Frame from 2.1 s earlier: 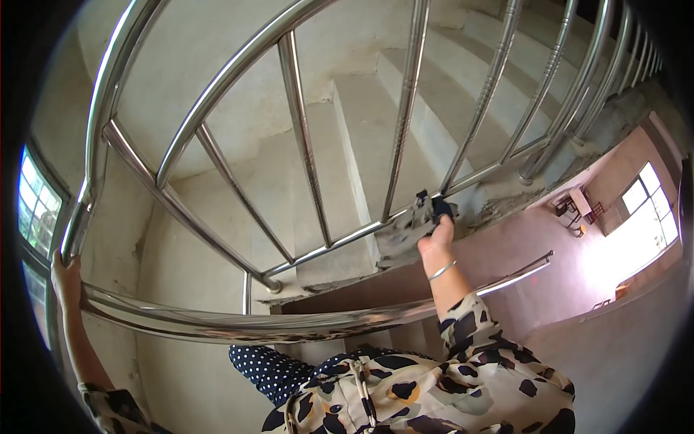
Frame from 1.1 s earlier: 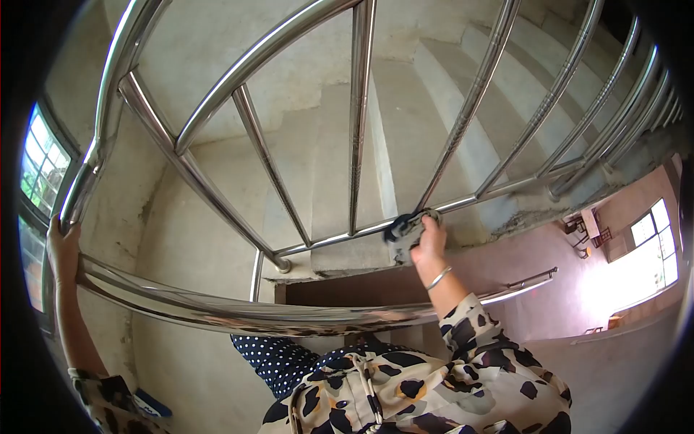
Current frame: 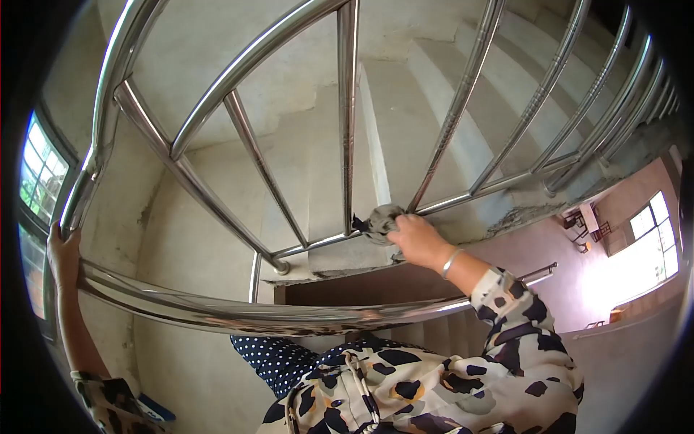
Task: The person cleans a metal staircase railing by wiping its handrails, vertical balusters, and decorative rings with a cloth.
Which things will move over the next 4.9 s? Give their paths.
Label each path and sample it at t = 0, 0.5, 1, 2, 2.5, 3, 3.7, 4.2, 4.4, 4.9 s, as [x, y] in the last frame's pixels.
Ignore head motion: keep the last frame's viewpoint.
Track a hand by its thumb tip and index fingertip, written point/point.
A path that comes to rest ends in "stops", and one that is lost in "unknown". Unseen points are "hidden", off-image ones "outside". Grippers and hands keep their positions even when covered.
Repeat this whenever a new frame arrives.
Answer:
gray and navy cleaning cloth: [382, 225] [447, 113] [404, 243] [336, 132] [346, 241] [312, 260] [233, 126] [289, 224] [260, 226] [145, 14]
left hand: [71, 230]/[63, 219] [71, 230]/[61, 219] [72, 231]/[59, 220] [75, 232]/[62, 220] [76, 231]/[63, 219] [76, 229]/[65, 219] [75, 233]/[65, 224] [71, 237]/[66, 224] [72, 239]/[65, 231] [73, 248]/[62, 230]
right hand: [404, 239]/[397, 235] [476, 104]/[490, 79] [416, 230]/[416, 210] [355, 110]/[371, 64] [346, 242]/[353, 226] [315, 246]/[315, 242] [249, 152]/[260, 113] [291, 220]/[292, 211] [263, 210]/[262, 195] outside

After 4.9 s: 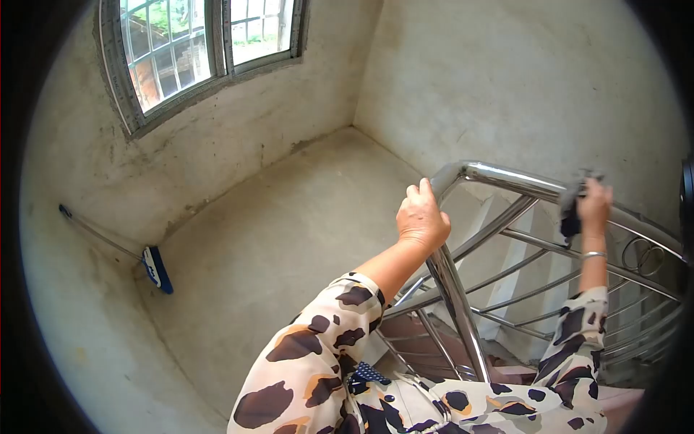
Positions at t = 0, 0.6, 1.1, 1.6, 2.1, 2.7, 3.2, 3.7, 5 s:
gray and navy cleaning cloth: [576, 203] [562, 201] [508, 188] [398, 190] [459, 171] [433, 245] [464, 273] [455, 265] [555, 270]
left hand: [439, 214]/[424, 182] [436, 212]/[425, 180] [428, 199]/[413, 184] [312, 215]/[311, 214] [282, 265]/[282, 262] [406, 167]/[400, 159] [463, 182]/[439, 169] [458, 174]/[440, 166] [457, 187]/[438, 173]
right hand: [581, 192]/[586, 179] [583, 206]/[576, 186] [517, 163]/[516, 161] [416, 203]/[409, 199] [464, 146]/[466, 146] [426, 273]/[427, 268] [473, 277]/[466, 263] [459, 264]/[451, 252] [555, 280]/[569, 264]

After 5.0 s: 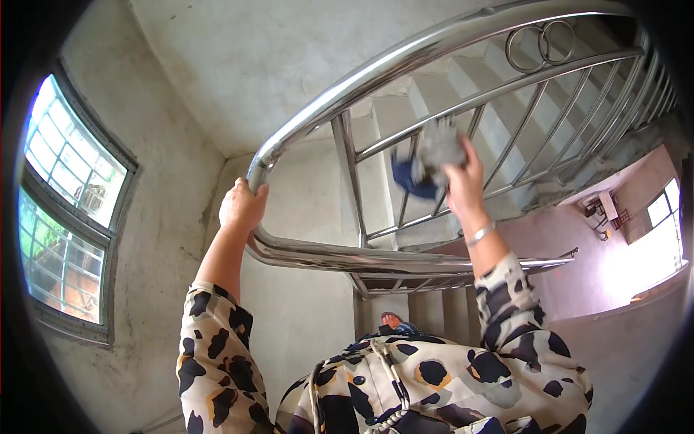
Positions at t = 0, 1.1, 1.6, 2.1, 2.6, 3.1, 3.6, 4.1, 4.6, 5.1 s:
gray and navy cleaning cloth: [432, 157] [348, 151] [344, 151] [362, 216] [369, 191] [361, 215] [360, 230] [398, 145] [404, 134] [489, 92]
right hand: [440, 168]/[445, 137] [352, 175]/[354, 149] [341, 175]/[338, 163] [360, 234]/[359, 231] [376, 189]/[372, 173] [354, 209]/[352, 201] [365, 213]/[361, 213] [406, 147]/[401, 139] [379, 146]/[371, 130] [496, 101]/[487, 84]

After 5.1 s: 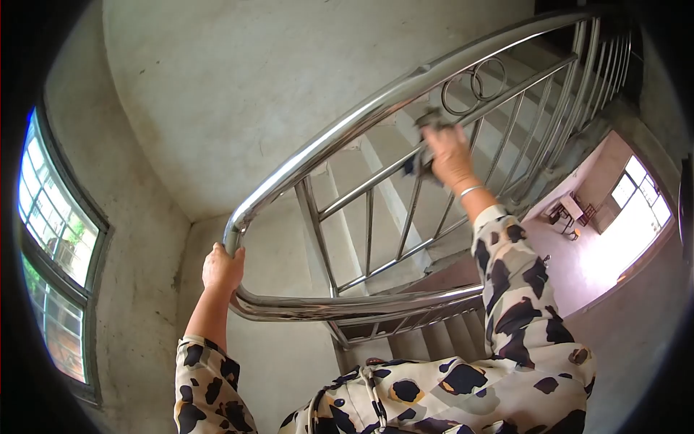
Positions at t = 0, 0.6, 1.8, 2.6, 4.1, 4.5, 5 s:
gray and navy cleaning cloth: [429, 140] [370, 221] [401, 208] [397, 249] [515, 120] [498, 141] [491, 168]
right hand: [437, 147]/[427, 133] [377, 217]/[385, 196] [412, 206]/[417, 183] [398, 248]/[402, 240] [531, 113]/[546, 102] [498, 141]/[512, 134] [498, 162]/[505, 151]

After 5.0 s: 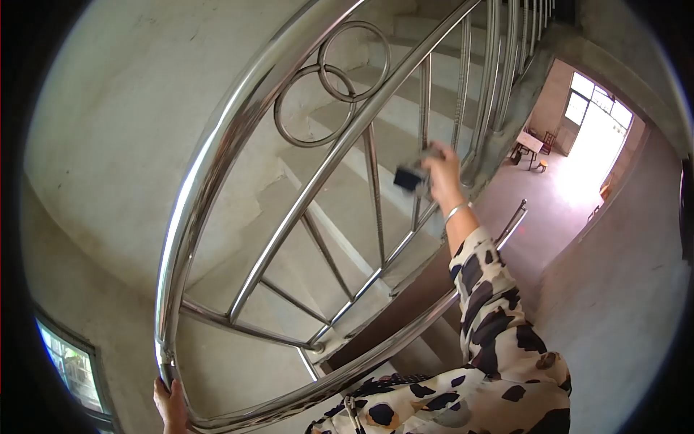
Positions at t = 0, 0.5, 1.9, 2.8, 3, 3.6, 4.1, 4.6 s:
gray and navy cleaning cloth: [419, 174] [462, 26] [465, 97] outside [438, 3] [378, 145] outside [260, 1]
left hand: [175, 384]/[163, 377] [177, 377]/[165, 378] outside/[151, 385] [172, 366]/[154, 354] [173, 365]/[156, 355] [174, 372]/[151, 358] stops
right hand: [426, 163]/[433, 143] [464, 26]/[476, 15] [476, 70]/[491, 43] outside [462, 21]/[446, 2] [404, 149]/[374, 118] [247, 42]/[255, 28] outside

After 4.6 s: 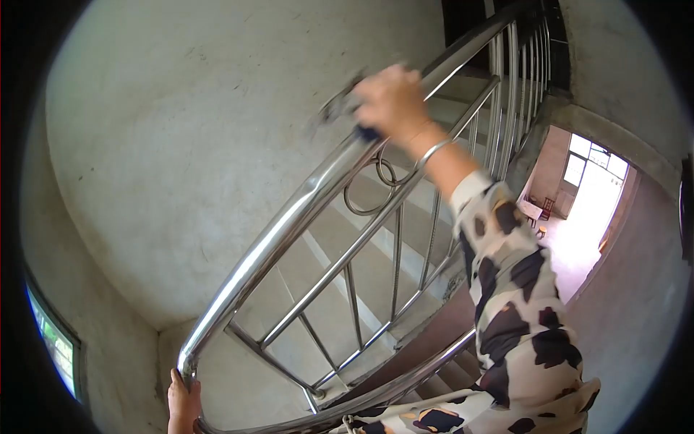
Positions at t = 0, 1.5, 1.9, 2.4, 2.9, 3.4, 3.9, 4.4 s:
gray and navy cleaning cloth: [347, 106] [417, 155] [371, 245] [374, 211] [447, 177] [392, 319] [390, 269] [369, 329]
right hand: [368, 110]/[368, 97] [414, 155]/[419, 140] [375, 226]/[374, 201] [366, 229]/[357, 205] [438, 184]/[446, 157] [392, 296]/[393, 276] [391, 261]/[404, 239] [371, 320]/[375, 311]

